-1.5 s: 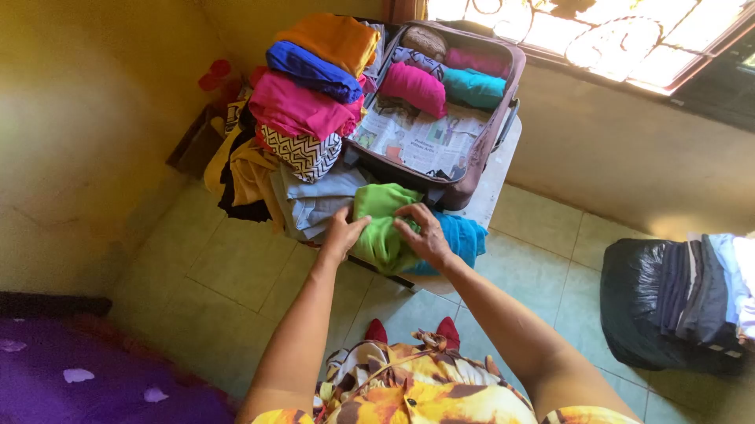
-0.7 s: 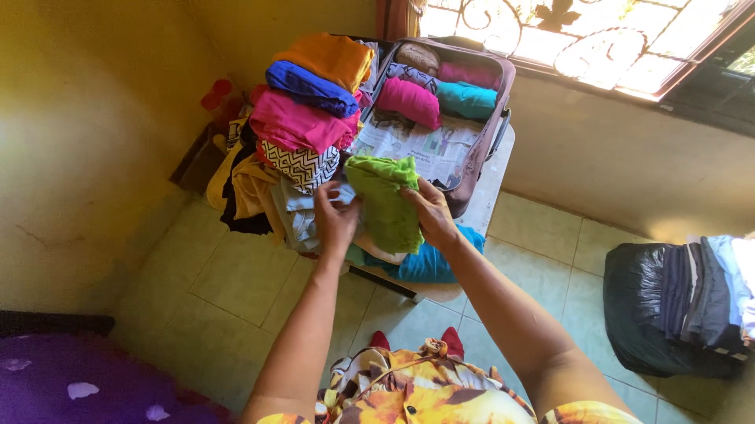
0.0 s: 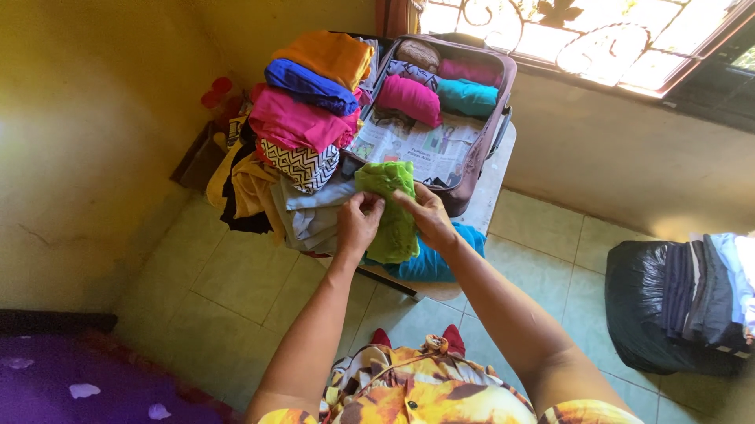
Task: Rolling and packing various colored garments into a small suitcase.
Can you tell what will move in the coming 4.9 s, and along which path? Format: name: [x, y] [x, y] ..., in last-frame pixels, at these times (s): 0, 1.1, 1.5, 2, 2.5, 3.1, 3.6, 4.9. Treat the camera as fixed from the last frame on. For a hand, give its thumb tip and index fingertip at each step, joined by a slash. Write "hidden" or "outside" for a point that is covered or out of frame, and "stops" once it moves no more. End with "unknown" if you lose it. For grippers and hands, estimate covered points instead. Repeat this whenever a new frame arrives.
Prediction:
lime green cloth: [390, 212] [396, 211] [398, 204] [396, 205] [396, 210] [401, 208] [398, 224] [399, 237]
left hand: [383, 198]/[377, 200] [372, 208]/[359, 181] [364, 203]/[359, 188] [384, 195]/[385, 205] [386, 201]/[385, 208] [395, 207]/[380, 188] [369, 182]/[372, 211] [362, 198]/[376, 200]
right hand: [399, 193]/[393, 182] [407, 193]/[404, 178] [419, 182]/[417, 174] [405, 186]/[404, 179] [403, 197]/[403, 180] [413, 190]/[410, 176] [417, 199]/[398, 189] [403, 205]/[394, 196]

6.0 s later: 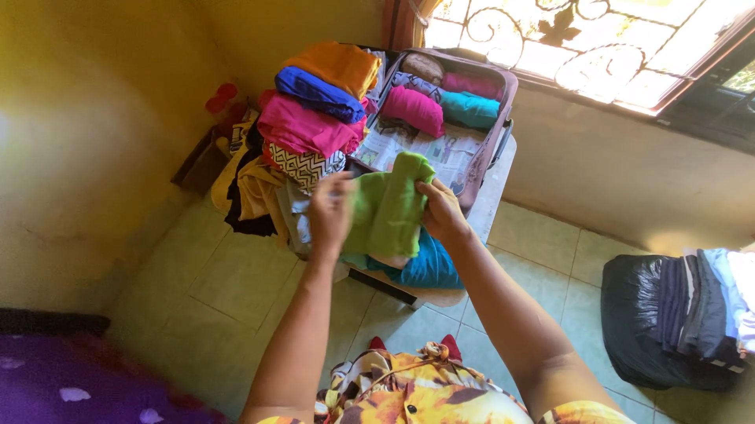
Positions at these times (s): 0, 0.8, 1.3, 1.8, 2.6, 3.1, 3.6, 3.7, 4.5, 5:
lime green cloth: [387, 210] [390, 206] [387, 186] [372, 183] [358, 139] [376, 195] [378, 195] [379, 196] [385, 196] [392, 203]
left hand: [355, 184]/[348, 175] [365, 196]/[364, 163] [361, 168]/[351, 152] [351, 153]/[349, 145] [352, 188]/[341, 174] [358, 239]/[347, 229] [355, 241]/[350, 235] [359, 239]/[359, 230] [377, 242]/[380, 231] [379, 242]/[376, 244]
right hand: [418, 183]/[412, 173] [415, 170]/[410, 152] [423, 150]/[417, 130] [416, 166]/[419, 142] [423, 171]/[413, 162] [412, 232]/[407, 219] [403, 227]/[406, 221] [403, 227]/[406, 221] [398, 247]/[397, 235] [389, 256]/[389, 235]

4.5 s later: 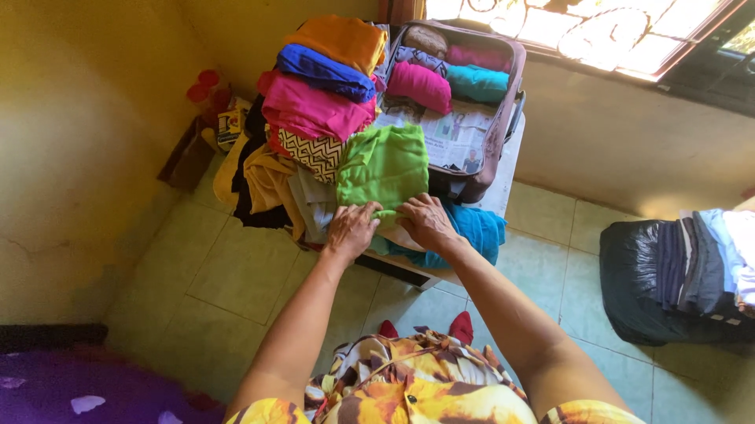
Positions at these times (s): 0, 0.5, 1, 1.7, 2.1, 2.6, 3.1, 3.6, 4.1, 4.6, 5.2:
lime green cloth: [382, 172] [390, 179] [396, 183] [394, 185] [392, 196] [388, 202] [383, 212] [383, 198] [380, 185] [438, 167] [474, 154]
left hand: [377, 220]/[378, 208] [378, 219]/[374, 222] [374, 230]/[383, 205] [385, 215]/[381, 198] [387, 209]/[379, 220] [386, 204]/[380, 210] [383, 201]/[381, 199] [387, 189]/[388, 189] [396, 176]/[375, 174] [430, 164]/[416, 145] [473, 153]/[452, 134]
right hand: [399, 222]/[397, 210] [392, 231]/[390, 210] [403, 217]/[396, 208] [398, 211]/[398, 199] [395, 202]/[399, 204] [392, 209]/[391, 193] [388, 218]/[382, 203] [393, 206]/[390, 177] [395, 191]/[397, 174] [447, 164]/[436, 161] [490, 146]/[470, 146]

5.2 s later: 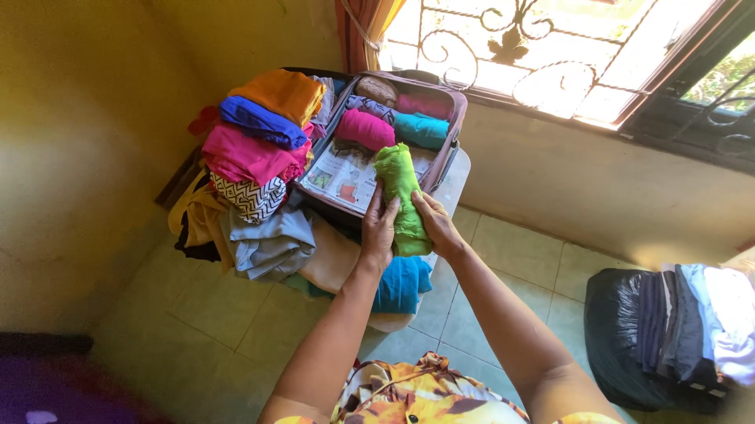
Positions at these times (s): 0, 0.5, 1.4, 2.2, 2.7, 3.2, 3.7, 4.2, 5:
lime green cloth: [402, 199] [397, 203] [409, 211] [411, 212] [411, 211] [406, 211] [390, 202] [378, 200] [400, 205]
left hand: [397, 199]/[384, 179] [413, 212]/[378, 187] [402, 208]/[385, 192] [410, 203]/[407, 195] [406, 211]/[394, 200] [400, 206]/[385, 196] [377, 196]/[364, 184] [361, 192]/[352, 181] [383, 193]/[401, 188]
right hand: [415, 192]/[401, 191] [407, 203]/[417, 199] [432, 189]/[424, 200] [426, 193]/[418, 203] [428, 190]/[423, 194] [416, 212]/[415, 198] [424, 209]/[419, 191] [417, 200]/[409, 196] [421, 195]/[413, 186]

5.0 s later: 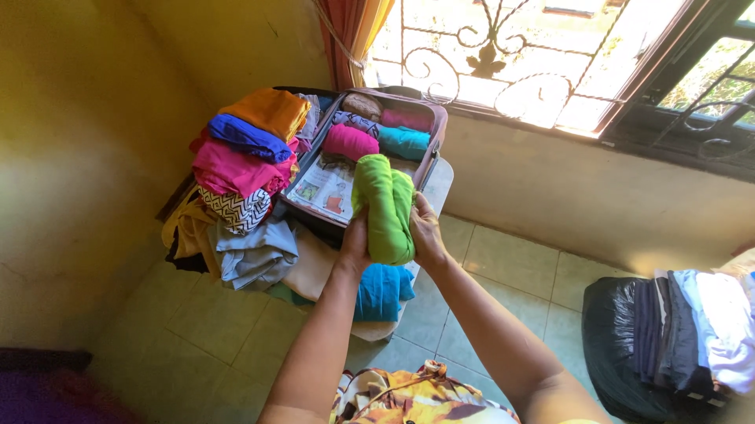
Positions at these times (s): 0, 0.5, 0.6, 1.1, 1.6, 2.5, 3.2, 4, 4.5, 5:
lime green cloth: [385, 208] [386, 203] [382, 204] [378, 205] [367, 202] [387, 217] [385, 228] [354, 190] [337, 172] [368, 145]
left hand: [368, 197]/[386, 192] [383, 199]/[382, 193] [377, 199]/[377, 189] [343, 193]/[376, 183] [336, 197]/[352, 187] [379, 202]/[376, 187] [350, 197]/[381, 193] [368, 184]/[337, 154] [343, 167]/[342, 179] [363, 171]/[369, 141]
right hand: [403, 198]/[396, 190] [405, 197]/[400, 190] [407, 192]/[402, 190] [418, 185]/[409, 179] [401, 203]/[392, 197] [399, 191]/[396, 195] [391, 199]/[385, 207] [374, 184]/[383, 191] [346, 202]/[348, 166] [382, 177]/[384, 154]

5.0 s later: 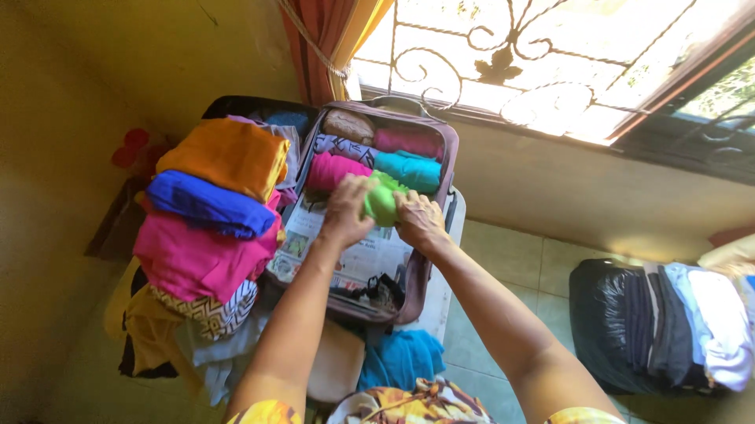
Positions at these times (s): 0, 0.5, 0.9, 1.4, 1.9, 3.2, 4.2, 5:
lime green cloth: [385, 198] [394, 199] [393, 200] [393, 201] [391, 198] [408, 204] stops
royal blue cloth: [210, 204] [210, 204] [210, 204] [210, 204] [210, 204] [231, 241] [354, 331] [370, 346]
left hand: [369, 216]/[375, 179] [370, 196]/[373, 190] [372, 195]/[370, 191] [380, 208]/[386, 188] [367, 227]/[364, 204] [236, 262]/[234, 241] [360, 348]/[327, 313] [354, 351]/[323, 336]
right hand: [396, 225]/[396, 195] [397, 209]/[390, 194] [397, 214]/[390, 193] [404, 208]/[399, 189] [401, 209]/[402, 176] [282, 268]/[274, 246] [370, 324]/[360, 322] [408, 328]/[394, 317]

